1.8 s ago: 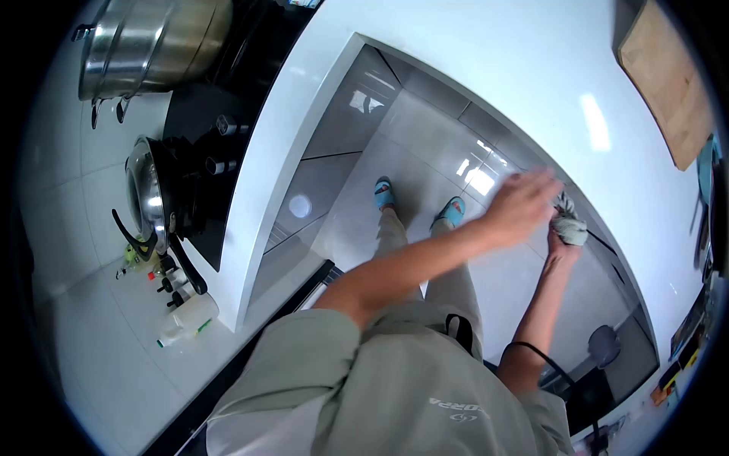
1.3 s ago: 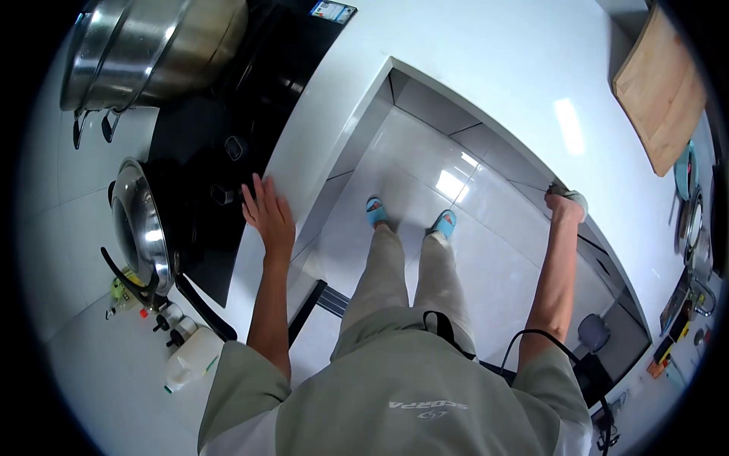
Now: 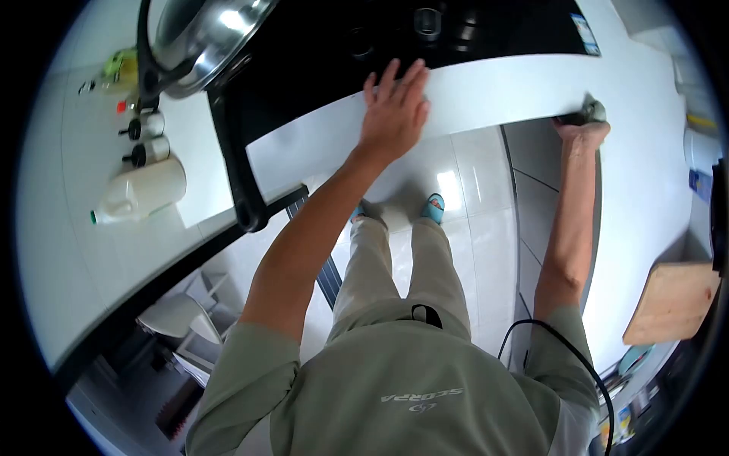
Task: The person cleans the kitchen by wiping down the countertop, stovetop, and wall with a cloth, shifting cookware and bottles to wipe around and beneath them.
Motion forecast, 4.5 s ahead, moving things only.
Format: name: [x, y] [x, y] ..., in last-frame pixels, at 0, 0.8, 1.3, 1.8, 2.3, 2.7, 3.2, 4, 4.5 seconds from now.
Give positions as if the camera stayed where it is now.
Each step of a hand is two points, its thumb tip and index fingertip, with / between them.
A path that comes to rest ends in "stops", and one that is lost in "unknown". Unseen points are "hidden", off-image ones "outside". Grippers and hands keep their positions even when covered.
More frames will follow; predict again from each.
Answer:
pale green cleaning cloth: [589, 112] [389, 162] [186, 201] [488, 131] [565, 107] [468, 101] [214, 203] [438, 80] [220, 210]
left hand: [422, 102]/[424, 72] [281, 270]/[279, 258] [264, 281]/[266, 274] [271, 261]/[273, 257] [284, 251]/[289, 247] [283, 248]/[286, 244] [267, 290]/[271, 287] [270, 264]/[275, 259] [257, 270]/[264, 264]
right hand: [599, 115]/[587, 95] [377, 159]/[381, 161] [200, 222]/[201, 207] [493, 144]/[491, 127] [575, 106]/[580, 100] [467, 107]/[487, 93] [212, 218]/[220, 201] [431, 84]/[449, 82] [230, 205]/[229, 200]

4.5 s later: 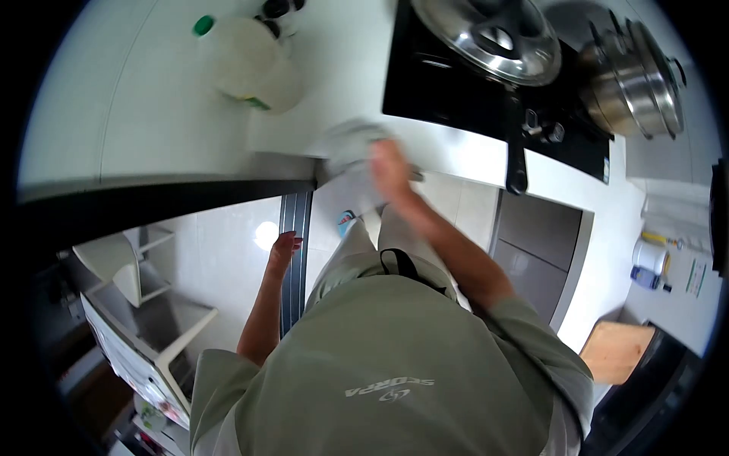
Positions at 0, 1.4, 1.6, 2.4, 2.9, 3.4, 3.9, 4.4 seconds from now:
pale green cleaning cloth: [355, 154] [304, 120] [313, 82] outside [352, 47] [351, 95] [373, 41] [366, 68]
left hand: [293, 239]/[297, 236] [334, 138]/[323, 115] [355, 90]/[343, 70] outside [383, 54]/[391, 38] [375, 117]/[383, 93] [398, 47]/[399, 30] [390, 96]/[403, 66]
right hand: [378, 156]/[378, 150] [479, 196]/[473, 193] [496, 197]/[489, 194] [472, 255]/[469, 253] [484, 250]/[481, 250] [491, 262]/[488, 263] [501, 199]/[492, 202] [494, 234]/[489, 238]

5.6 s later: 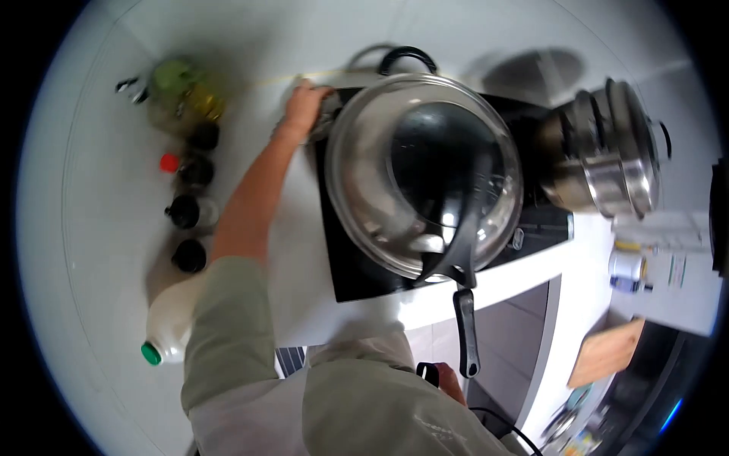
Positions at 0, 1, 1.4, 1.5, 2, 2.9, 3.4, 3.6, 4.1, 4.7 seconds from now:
pale green cleaning cloth: [322, 114] hidden hidden hidden hidden hidden [483, 139] [480, 141] [503, 165] [538, 210]
left hand: [323, 95]/[324, 89] [414, 13]/[406, 16] [478, 71]/[469, 67] [461, 72]/[452, 71] [407, 76]/[399, 70] [467, 107]/[457, 101] [513, 113]/[505, 99] [503, 120]/[495, 103] [511, 182]/[514, 166] [541, 206]/[537, 199]
right hand: [433, 365]/[432, 367] [439, 360]/[436, 360] [476, 369]/[472, 370] [473, 376]/[469, 376] [488, 359]/[485, 358] [494, 356]/[490, 356] [492, 359]/[486, 358] stops

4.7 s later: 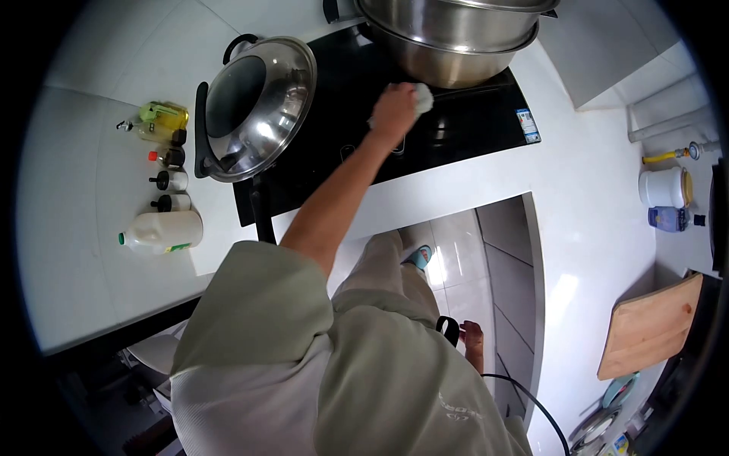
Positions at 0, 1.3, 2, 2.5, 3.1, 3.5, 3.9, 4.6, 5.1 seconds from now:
pale green cleaning cloth: [412, 100] [311, 166] [255, 200] [322, 157] [337, 71] [349, 54] [402, 124] [419, 127] [503, 115]
left hand: [410, 93]/[406, 89] [320, 183]/[318, 169] [277, 205]/[264, 196] [338, 163]/[325, 148] [355, 72]/[340, 60] [375, 54]/[369, 47] [428, 129]/[421, 127] [440, 124]/[429, 114] [514, 136]/[520, 128]
right hand: [468, 323]/[464, 322] [409, 149]/[389, 139] [394, 139]/[417, 126] [524, 154]/[529, 149] [522, 149]/[525, 150] stops

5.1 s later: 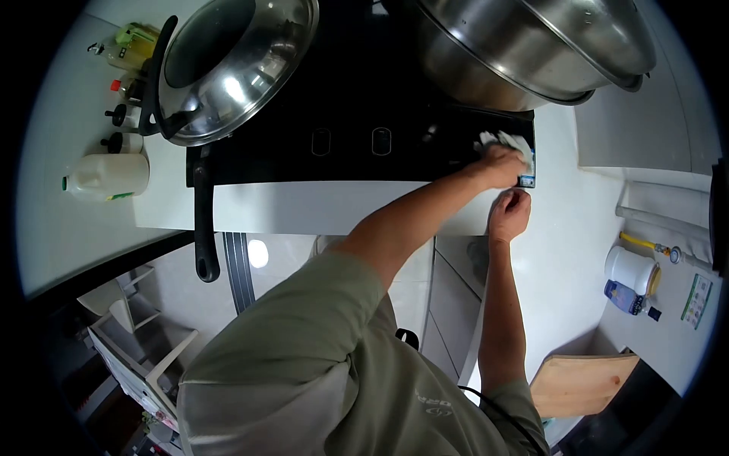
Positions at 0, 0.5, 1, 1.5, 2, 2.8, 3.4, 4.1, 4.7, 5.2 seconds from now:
pale green cleaning cloth: [507, 148] [468, 127] [432, 122] [451, 123] [464, 124] [503, 152] [417, 145] [354, 100] [265, 176] [402, 191]
left hand: [511, 174]/[519, 168] [482, 148]/[487, 136] [457, 143]/[453, 123] [471, 137]/[466, 124] [484, 139]/[487, 120] [504, 185]/[515, 175] [430, 169]/[434, 160] [365, 120]/[380, 105] [274, 195]/[270, 175] [409, 212]/[418, 194]

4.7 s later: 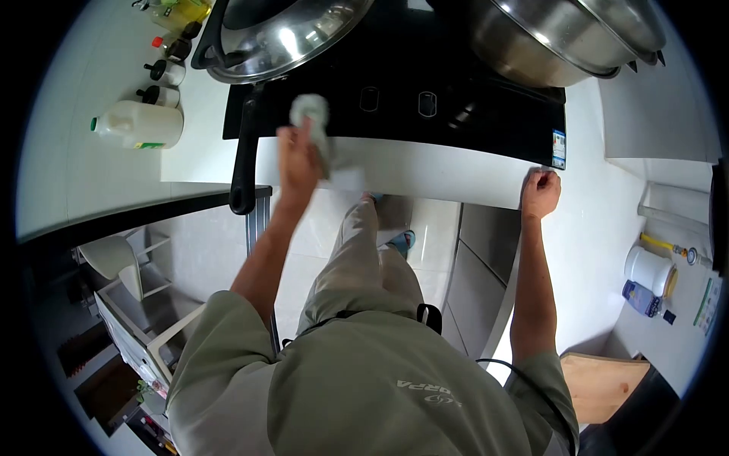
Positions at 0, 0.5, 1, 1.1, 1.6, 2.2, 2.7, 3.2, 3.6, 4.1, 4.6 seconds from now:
pale green cleaning cloth: [311, 125] [444, 152] [447, 115] [398, 73] [416, 95] [345, 89] [355, 93] [351, 90] [357, 88] [342, 107] [416, 79]
left hand: [317, 145]/[316, 125] [450, 174]/[460, 156] [431, 143]/[442, 128] [415, 99]/[423, 81] [422, 124]/[430, 97] [367, 111]/[370, 85] [366, 113]/[365, 92] [368, 109]/[370, 90] [370, 104]/[370, 90] [351, 133]/[349, 118] [417, 88]/[419, 73]

